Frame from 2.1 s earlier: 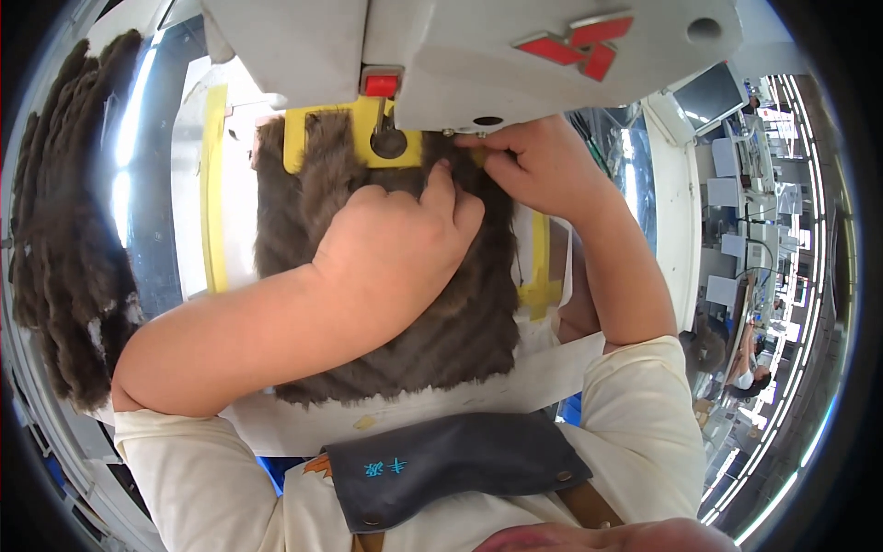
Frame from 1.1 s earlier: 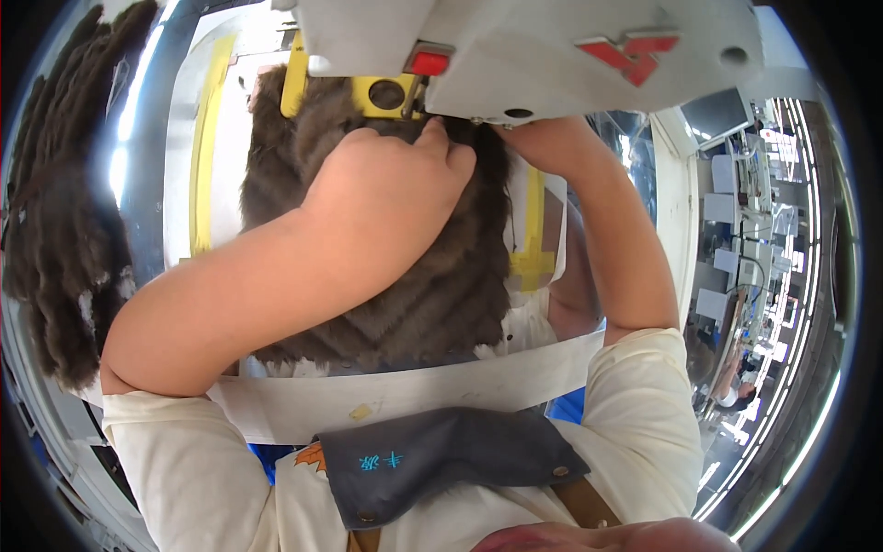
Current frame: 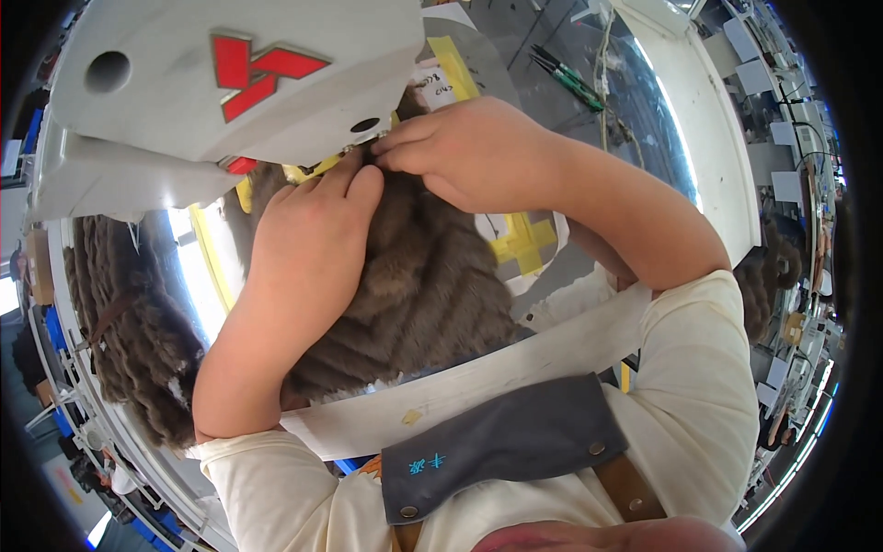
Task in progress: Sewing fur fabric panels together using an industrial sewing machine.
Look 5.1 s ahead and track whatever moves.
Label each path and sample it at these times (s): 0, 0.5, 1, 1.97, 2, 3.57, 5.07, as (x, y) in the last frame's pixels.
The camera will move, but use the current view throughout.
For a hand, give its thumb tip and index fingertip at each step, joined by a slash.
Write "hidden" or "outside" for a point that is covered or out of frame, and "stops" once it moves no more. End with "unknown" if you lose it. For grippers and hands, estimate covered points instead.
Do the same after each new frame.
brown fur panel with fur handle: (400, 269) (406, 289) (410, 288) (469, 249) (475, 249) (731, 299) hidden
left hand: (349, 212)/(362, 184) (345, 280)/(373, 210) (358, 272)/(382, 213) (450, 306)/(431, 290) (451, 305)/(435, 288) (448, 297)/(471, 263) (444, 263)/(429, 234)
right hand: (429, 169)/(393, 164) (432, 190)/(421, 191) (439, 187)/(429, 189) (531, 175)/(506, 141) (538, 177)/(517, 136) (741, 297)/(751, 290) unknown

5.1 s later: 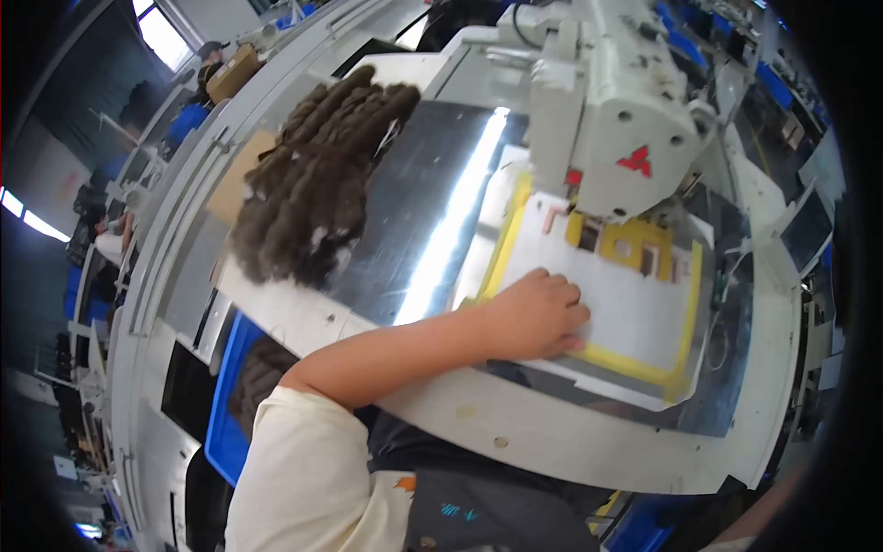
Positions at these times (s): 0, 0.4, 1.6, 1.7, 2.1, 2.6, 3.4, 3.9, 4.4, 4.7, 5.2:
brown fur panel with black tabs: (262, 379) (262, 379) (265, 404) (266, 402) (270, 395) (275, 406) (262, 414) (667, 460) (588, 406) (574, 411) (567, 401)
left hand: (569, 340)/(576, 315) (241, 317)/(235, 326) (321, 438)/(332, 415) (316, 441)/(326, 425) (310, 442)/(314, 438) (313, 460)/(317, 449) (234, 411)/(223, 398) (364, 418)/(351, 352) (543, 315)/(542, 305) (565, 305)/(563, 298) (528, 244)/(527, 240)

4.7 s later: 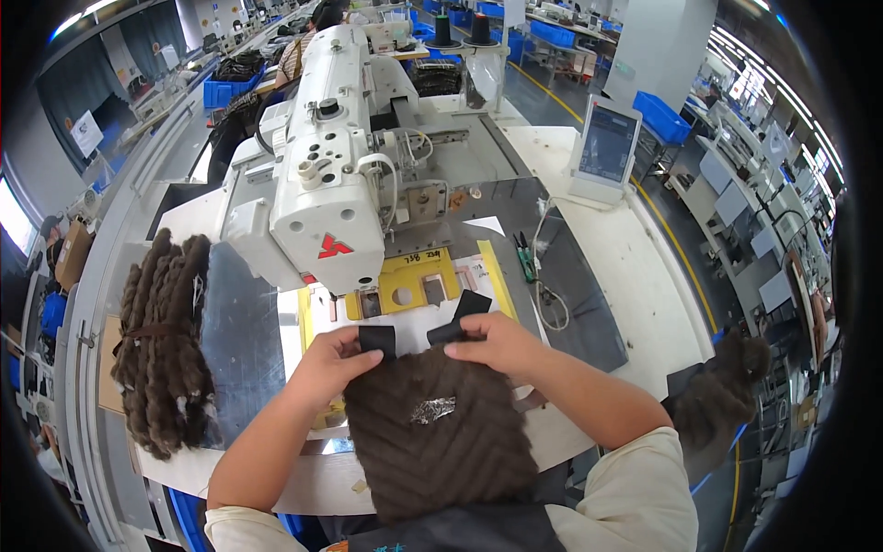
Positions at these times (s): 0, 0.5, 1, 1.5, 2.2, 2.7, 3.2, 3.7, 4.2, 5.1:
brown fur panel with black tabs: (439, 431) (439, 426) (433, 399) (433, 399) (430, 384) (427, 374) (426, 381) (428, 378) (423, 379) (420, 371)
left hand: (379, 356)/(377, 351) (330, 324)/(329, 321) (331, 279)/(327, 260) (351, 364)/(337, 339) (350, 352)/(341, 329) (342, 332)/(338, 314) (335, 337)/(332, 327) (339, 341)/(340, 334) (343, 342)/(341, 332) (216, 290)/(210, 287)
right hand: (448, 355)/(450, 350) (485, 305)/(498, 312) (463, 258)/(478, 262) (492, 338)/(496, 324) (477, 330)/(478, 306) (470, 313)/(470, 290) (465, 310)/(464, 280) (475, 315)/(471, 286) (481, 313)/(475, 284) (472, 297)/(467, 278)

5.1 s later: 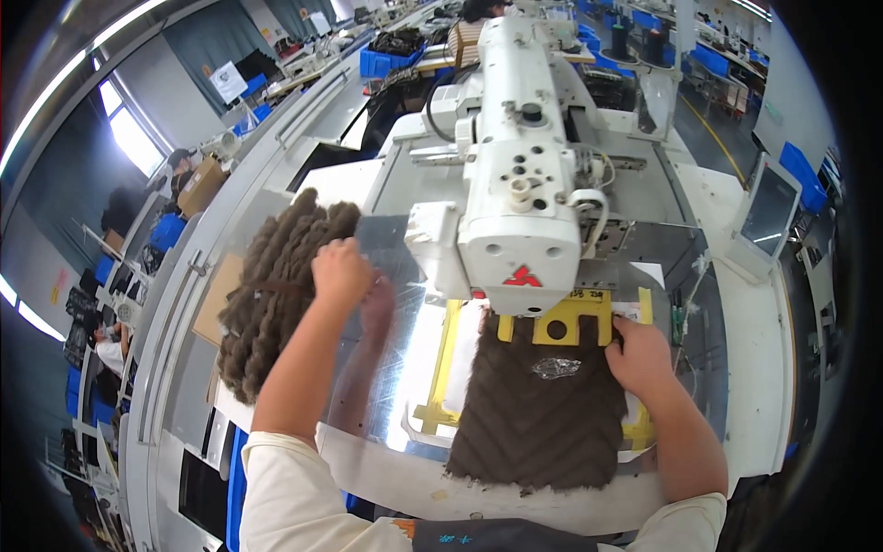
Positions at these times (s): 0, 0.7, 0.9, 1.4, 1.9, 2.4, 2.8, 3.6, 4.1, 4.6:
long brown fur strip: (306, 276) (222, 207) (218, 222) (531, 375) (578, 416) (570, 411) (574, 412) (585, 416) (593, 426) (606, 423)
left hand: (359, 265)/(352, 259) (221, 198)/(220, 201) (225, 205)/(232, 207) (517, 381)/(510, 334) (511, 426)/(513, 388) (507, 425)/(513, 391) (522, 416)/(530, 393) (524, 422)/(537, 409) (515, 421)/(532, 399) (517, 411)/(522, 406)
right hand: (617, 344)/(617, 322) (606, 338)/(609, 323) (610, 347)/(616, 325) (560, 410)/(569, 373) (535, 439)/(546, 402) (559, 419)/(559, 401) (522, 426)/(530, 403) (529, 423)/(528, 399) (548, 433)/(547, 411) (538, 433)/(548, 421)

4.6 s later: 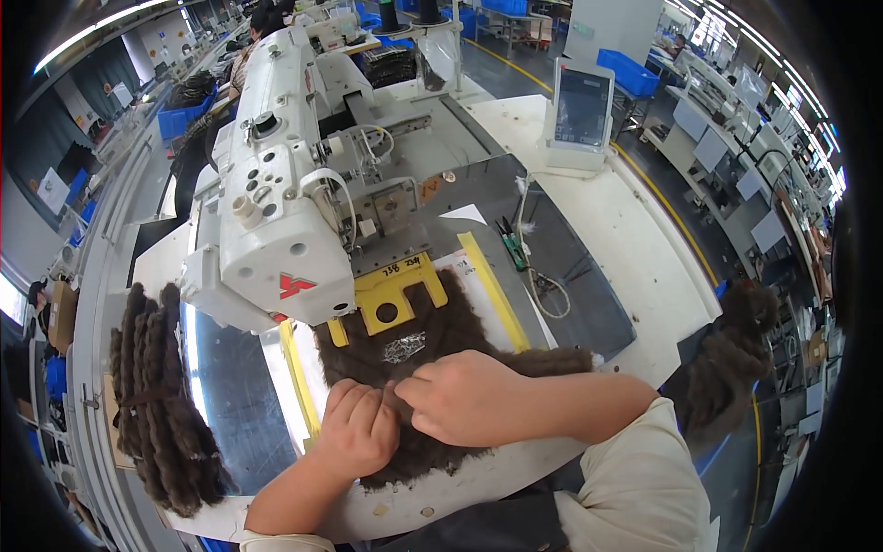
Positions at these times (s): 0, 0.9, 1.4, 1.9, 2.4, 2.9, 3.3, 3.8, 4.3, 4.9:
long brown fur strip: (483, 375) (474, 382) (472, 384) (455, 379) (446, 378) (466, 383) (466, 383) (457, 390) (471, 373) (439, 375)
left hand: (389, 404)/(389, 398) (389, 414)/(391, 399) (388, 412)/(391, 399) (369, 403)/(369, 388) (377, 422)/(351, 391) (392, 429)/(376, 406) (402, 432)/(386, 410) (393, 412)/(397, 397) (422, 403)/(419, 387) (373, 369)/(369, 343)
right hand: (418, 415)/(420, 400) (422, 410)/(413, 398) (425, 409)/(409, 398) (400, 425)/(385, 371) (419, 405)/(411, 385) (419, 430)/(412, 405) (417, 425)/(425, 407) (418, 424)/(411, 398) (415, 396)/(425, 375) (366, 324)/(361, 304)

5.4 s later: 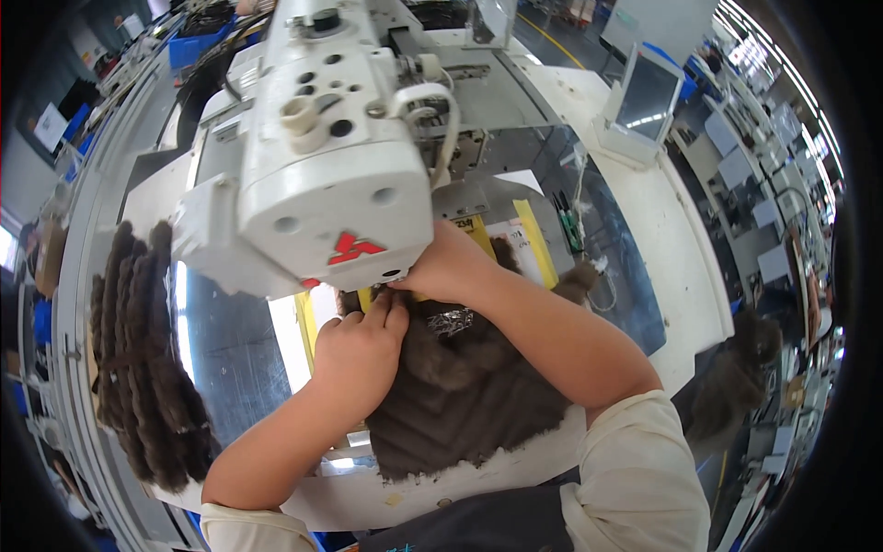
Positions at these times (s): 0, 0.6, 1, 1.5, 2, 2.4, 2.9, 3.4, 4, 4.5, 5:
brown fur panel with black tabs: (462, 386) (462, 386) (462, 386) (462, 386) (462, 386) (462, 386) (462, 386) (460, 382) (454, 384) (438, 369) (429, 365)
long brown fur strip: (469, 362) (464, 367) (470, 366) (454, 372) (454, 370) (450, 375) (447, 379) (461, 384) (467, 378) (461, 365) (459, 358)
left hand: (384, 337)/(391, 301) (375, 330)/(387, 302) (376, 330)/(387, 308) (389, 329)/(389, 313) (384, 336)/(386, 315) (383, 331)/(384, 314) (393, 368)/(404, 312) (394, 376)/(408, 321) (395, 385)/(407, 317) (399, 361)/(403, 303) (399, 366)/(390, 296)
right hand: (395, 279)/(397, 258) (405, 264)/(402, 258) (404, 266)/(405, 257) (436, 314)/(414, 301) (428, 306)/(418, 298) (425, 304)/(417, 299) (428, 303)/(415, 291) (429, 300)/(415, 291) (437, 300)/(414, 290) (437, 275)/(417, 268) (427, 253)/(411, 240)

